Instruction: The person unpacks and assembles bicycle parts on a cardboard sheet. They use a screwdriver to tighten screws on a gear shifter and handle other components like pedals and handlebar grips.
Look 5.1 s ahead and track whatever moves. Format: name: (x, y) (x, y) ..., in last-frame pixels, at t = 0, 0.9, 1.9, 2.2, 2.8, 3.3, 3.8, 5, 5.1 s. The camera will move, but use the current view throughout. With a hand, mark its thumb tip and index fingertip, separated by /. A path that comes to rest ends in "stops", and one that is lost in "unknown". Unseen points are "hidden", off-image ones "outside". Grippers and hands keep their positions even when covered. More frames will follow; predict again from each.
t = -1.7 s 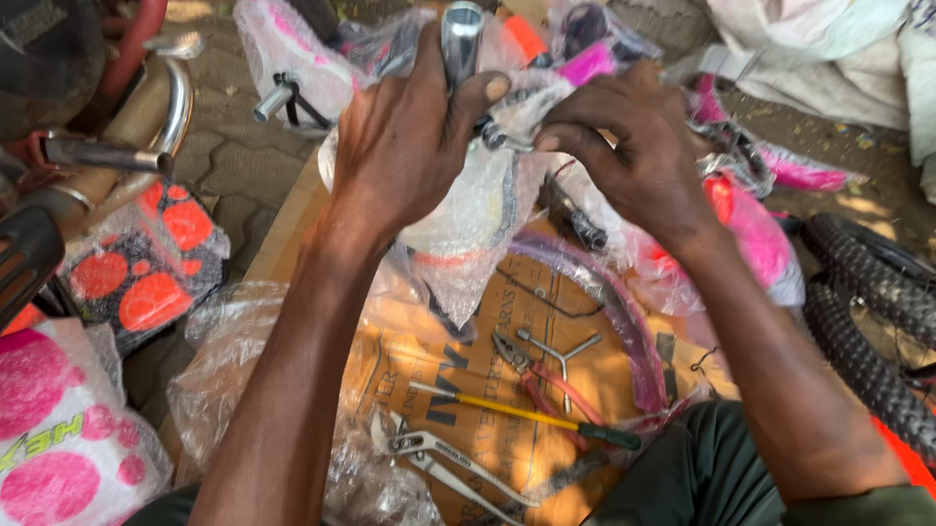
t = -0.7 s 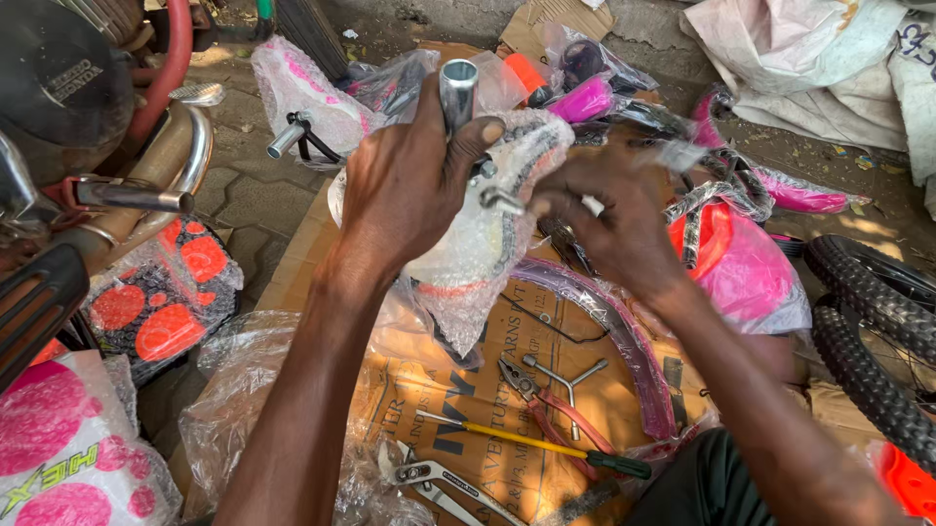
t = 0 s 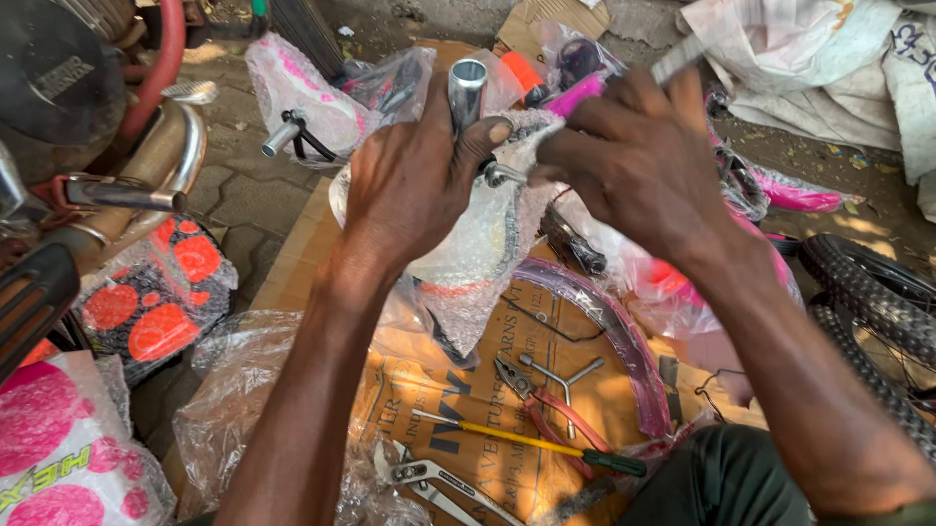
silver offset ring spanner: (607, 105) (571, 220) (561, 215) (625, 91) (618, 87) (616, 92) (606, 187) (620, 115) (597, 90)
right hand: (562, 182)/(568, 170) (528, 188)/(524, 194) (522, 181)/(517, 183) (573, 184)/(575, 172) (570, 180)/(575, 170) (575, 181)/(584, 167) (552, 201)/(554, 200) (566, 188)/(573, 173) (559, 177)/(569, 162)

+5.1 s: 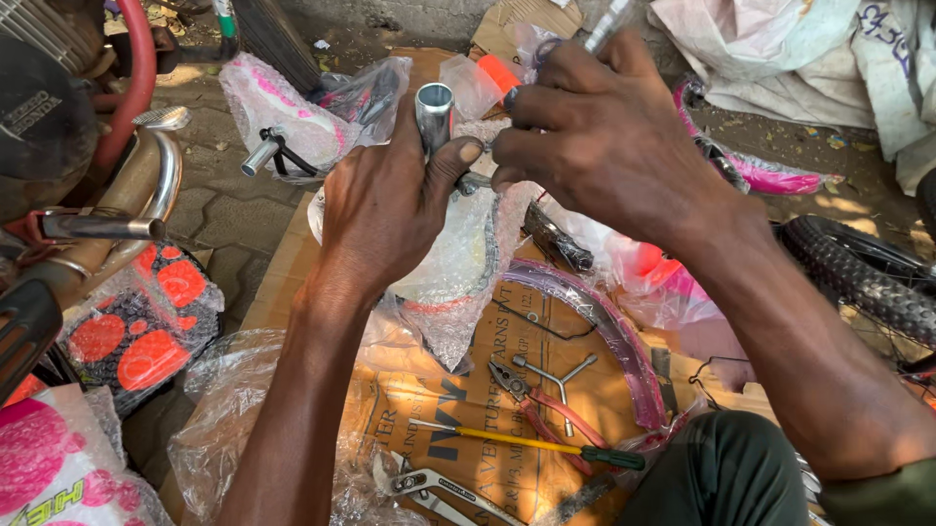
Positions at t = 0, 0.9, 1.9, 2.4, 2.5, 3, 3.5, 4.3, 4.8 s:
plastic-wrapped orange and black bicycle saddle with seat post and backrest: (453, 248) (455, 243) (434, 256) (444, 248) (445, 252) (449, 250) (447, 258) (431, 257) (394, 288)
silver offset ring spanner: (559, 91) (525, 228) (492, 144) (518, 103) (488, 218) (511, 177) (533, 152) (511, 242) (547, 431)
left hand: (467, 145)/(410, 88) (472, 136)/(406, 74) (472, 193)/(386, 65) (468, 189)/(410, 98) (469, 195)/(405, 91) (469, 200)/(409, 121) (477, 195)/(412, 102) (477, 197)/(394, 79) (414, 182)/(379, 203)
right hand: (529, 179)/(538, 164) (505, 190)/(505, 193) (480, 170)/(482, 150) (505, 177)/(510, 166) (492, 173)/(486, 170) (493, 164)/(490, 156) (486, 173)/(488, 165) (519, 205)/(516, 211) (519, 361)/(516, 364)

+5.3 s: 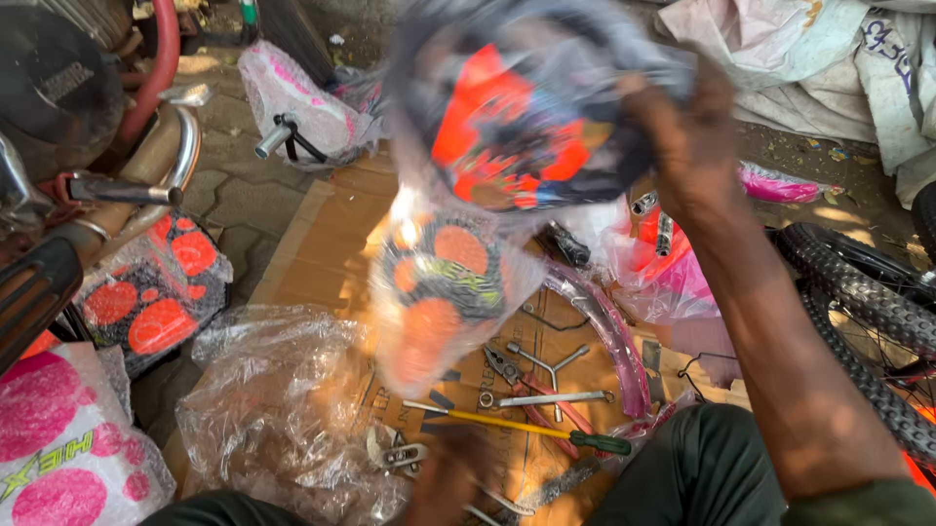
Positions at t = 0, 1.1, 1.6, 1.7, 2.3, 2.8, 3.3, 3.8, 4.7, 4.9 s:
plastic-wrapped orange and black bicycle saddle with seat post and backrest: (468, 234) (430, 250) (436, 264) (434, 266) (436, 255) (442, 254) (475, 223) (445, 205) (441, 218) (434, 218)
silver offset ring spanner: (546, 397) (546, 397) (546, 397) (546, 397) (546, 397) (546, 397) (546, 397) (555, 393) (558, 73) (495, 107)
left hand: (472, 407)/(480, 404) (410, 244)/(405, 250) (415, 254)/(414, 250) (413, 252)/(412, 247) (412, 247)/(400, 248) (410, 229)/(420, 241) (490, 200)/(461, 143) (447, 178)/(408, 98) (473, 173)/(416, 104) (469, 166)/(412, 106)
right hand: (625, 89)/(624, 78) (565, 79)/(539, 33) (497, 215)/(467, 216) (493, 210)/(469, 210) (488, 208)/(461, 215) (459, 223)/(464, 207) (417, 257)/(383, 275) (504, 442)/(506, 418) (516, 142)/(507, 147) (510, 141)/(517, 125)

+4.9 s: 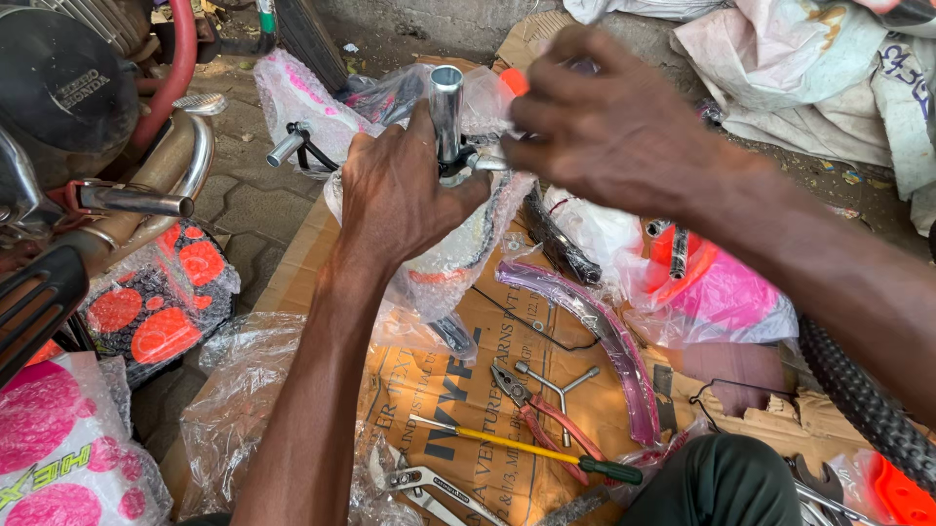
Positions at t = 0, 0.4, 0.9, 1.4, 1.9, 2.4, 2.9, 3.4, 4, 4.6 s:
plastic-wrapped orange and black bicycle saddle with seat post and backrest: (450, 234) (455, 230) (451, 231) (460, 231) (445, 229) (436, 218) (450, 221) (464, 226) (475, 225) (492, 229)
silver offset ring spanner: (526, 131) (549, 98) (538, 194) (527, 169) (495, 140) (504, 183) (520, 165) (566, 100) (602, 143) (554, 212)
left hand: (488, 182)/(430, 119) (479, 176)/(437, 132) (488, 191)/(431, 143) (476, 182)/(427, 152) (466, 177)/(423, 114) (466, 174)/(418, 125) (458, 175)/(427, 162) (501, 178)/(455, 152) (509, 189)/(468, 152) (533, 190)/(497, 147)
right hand: (533, 160)/(542, 143) (569, 114)/(595, 59) (560, 203)/(571, 186) (524, 170)/(546, 151) (548, 235)/(560, 208) (514, 189)/(515, 201) (527, 163)/(544, 159) (615, 128)/(629, 91) (603, 163)/(624, 132) (557, 213)/(554, 200)

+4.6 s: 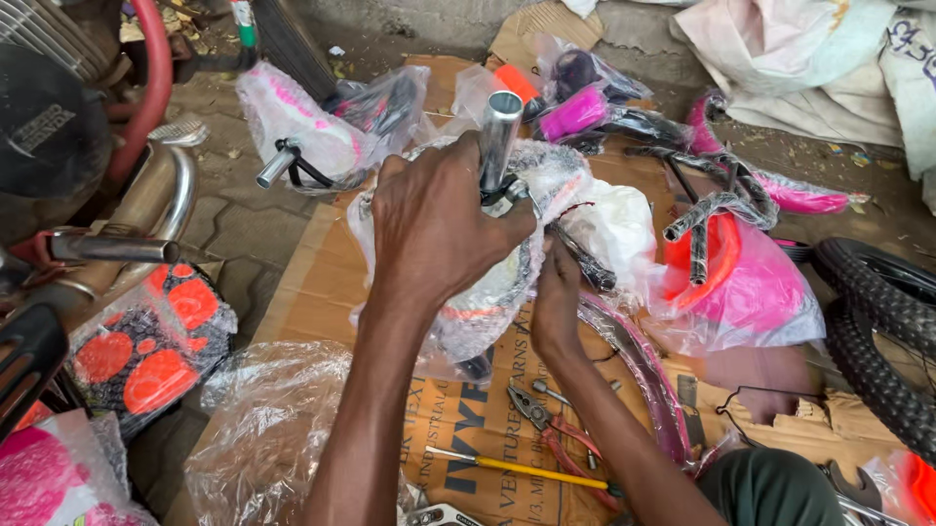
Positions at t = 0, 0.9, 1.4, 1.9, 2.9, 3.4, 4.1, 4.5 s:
plastic-wrapped orange and black bicycle saddle with seat post and backrest: (480, 263) (457, 274) (449, 274) (448, 278) (457, 279) (466, 278) (460, 274) (461, 270)
silver offset ring spanner: (547, 241) (517, 248) (537, 137) (572, 191) (547, 128) (531, 249) (520, 232) (549, 146)
left hand: (521, 218)/(477, 171) (494, 233)/(439, 200) (477, 229)/(431, 201) (479, 241)/(426, 205) (497, 233)/(440, 198) (503, 239)/(455, 199) (490, 226)/(445, 192) (499, 223)/(452, 187)
right hand: (547, 228)/(543, 212) (519, 251)/(507, 252) (566, 142)/(595, 95) (568, 211)/(595, 183) (604, 138)/(629, 98) (540, 259)/(529, 255) (525, 238)/(520, 233) (604, 153)/(631, 110)

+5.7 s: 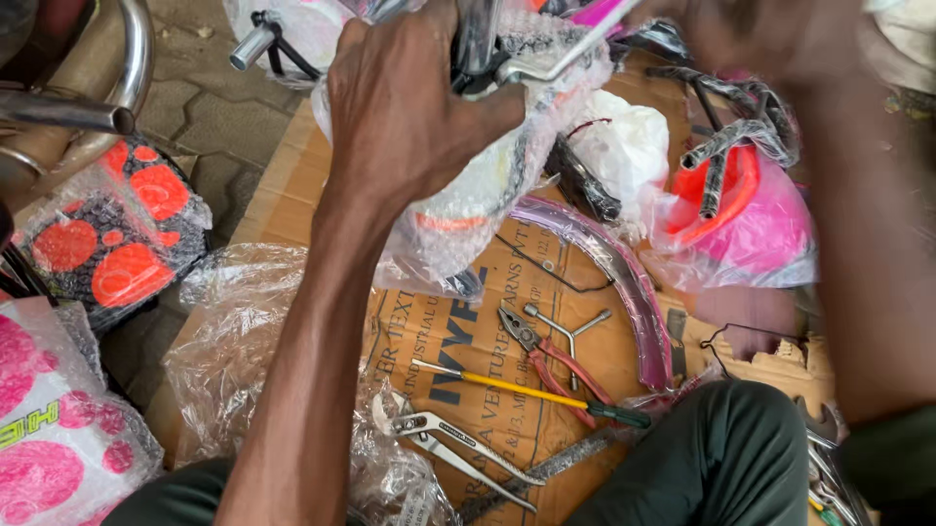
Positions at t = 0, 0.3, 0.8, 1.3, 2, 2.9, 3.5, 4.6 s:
plastic-wrapped orange and black bicycle saddle with seat post and backrest: (471, 164) (456, 173) (464, 156) (485, 165) (500, 162) (496, 154) (496, 152) (507, 148)
silver offset ring spanner: (597, 35) (535, 151) (595, 10) (603, 111) (563, 120) (572, 109) outside outside
left hand: (507, 98)/(462, 64) (503, 114)/(445, 33) (493, 104)/(450, 74) (530, 112)/(475, 31) (538, 105)/(494, 58) (535, 102)/(488, 69) (543, 104)/(487, 36) (548, 98)/(496, 61)
right hand: (609, 65)/(624, 28) (543, 161)/(533, 165) outside (623, 107)/(647, 91) (618, 96)/(576, 99) (589, 84)/(604, 72) (691, 13)/outside outside

